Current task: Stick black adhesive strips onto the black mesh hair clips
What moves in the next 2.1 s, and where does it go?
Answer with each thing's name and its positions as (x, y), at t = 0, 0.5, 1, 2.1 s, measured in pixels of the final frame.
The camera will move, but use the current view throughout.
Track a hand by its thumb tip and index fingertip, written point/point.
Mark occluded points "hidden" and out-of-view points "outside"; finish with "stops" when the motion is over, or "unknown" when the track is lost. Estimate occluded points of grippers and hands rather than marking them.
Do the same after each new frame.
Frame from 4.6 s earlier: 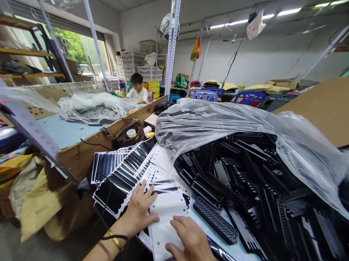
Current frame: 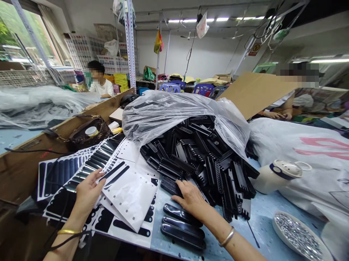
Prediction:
black mesh hair clip: (173, 188) (206, 190) (212, 199) (180, 196)
right hand: (174, 197)/(174, 189) (205, 184)/(199, 192) (216, 193)/(208, 198) (184, 199)/(182, 190)

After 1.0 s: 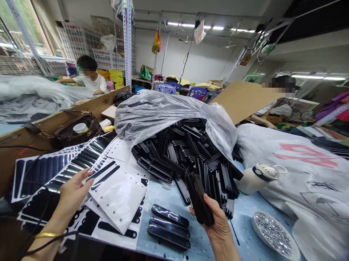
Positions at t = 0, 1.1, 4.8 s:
black mesh hair clip: (199, 199) (168, 196) (168, 201)
right hand: (202, 193)/(195, 198) (173, 199)/(171, 190) unknown

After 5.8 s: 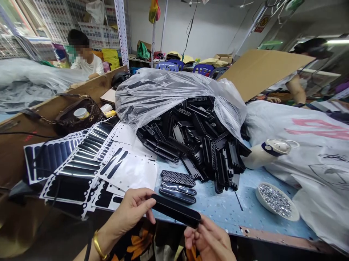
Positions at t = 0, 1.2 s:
black hair clip with glossy strip: (176, 211) (177, 222)
left hand: (159, 199)/(159, 203) (160, 206)/(156, 229)
right hand: (198, 226)/(188, 216) (202, 223)/(191, 232)

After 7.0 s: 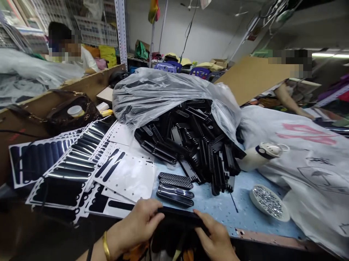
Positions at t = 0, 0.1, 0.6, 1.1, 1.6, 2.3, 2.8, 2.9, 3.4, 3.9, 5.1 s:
white backing sheet with two black strips: (125, 175) (125, 175) (125, 175) (125, 175) (125, 175) (125, 175) (125, 175) (125, 175) (125, 175) (125, 175) (119, 144)
black hair clip with glossy strip: (179, 218) (177, 218) (173, 208) (175, 206) (175, 206) (175, 212) (176, 218) (177, 212) (178, 205) stops
left hand: (160, 215)/(164, 217) (159, 211)/(163, 217) (152, 207)/(159, 199) (153, 204)/(155, 192) (150, 200)/(158, 189) (156, 211)/(154, 219) (156, 218)/(160, 214) (157, 210)/(161, 210) (139, 193)/(143, 187) (128, 200)/(127, 201) (72, 190)/(77, 184)
right hand: (197, 224)/(188, 211) (196, 221)/(187, 209) (191, 216)/(189, 205) (197, 220)/(189, 203) (203, 206)/(195, 198) (193, 215)/(190, 219) (192, 218)/(192, 217) (193, 213)/(194, 216) (213, 205)/(210, 201) unknown

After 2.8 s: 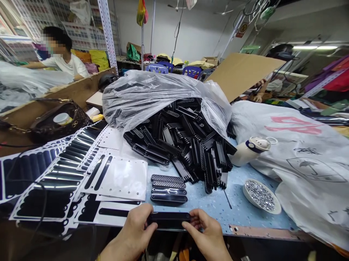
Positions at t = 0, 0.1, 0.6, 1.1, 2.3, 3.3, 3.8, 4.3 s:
white backing sheet with two black strips: (116, 177) (116, 177) (116, 177) (116, 177) (110, 149) (64, 159) stops
black hair clip with glossy strip: (169, 220) (170, 213) (171, 207) stops
left hand: (149, 221)/(152, 218) (149, 214)/(153, 213) (129, 198)/(132, 192) (120, 206)/(120, 206) (57, 201)/(64, 195) (103, 202)/(110, 192) (90, 189)/(93, 177) (95, 188)/(96, 176)
right hand: (185, 219)/(186, 218) (185, 214)/(188, 216) (204, 204)/(202, 199) unknown

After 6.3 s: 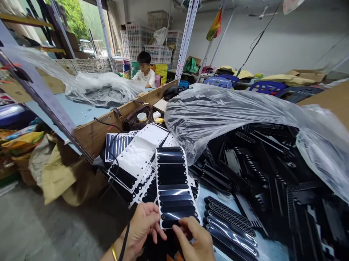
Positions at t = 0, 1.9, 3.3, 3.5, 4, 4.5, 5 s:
full sheet of black adhesive strips: (174, 187) (164, 180) stops
glossy black adhesive strip: (179, 215) (243, 234) hidden (234, 222) stops
left hand: (166, 213)/(162, 218) (229, 221)/(219, 227) (209, 213)/(210, 217) (210, 210)/(212, 210) (210, 211)/(215, 211) stops
right hand: (173, 224)/(174, 230) outside/(278, 255) unknown

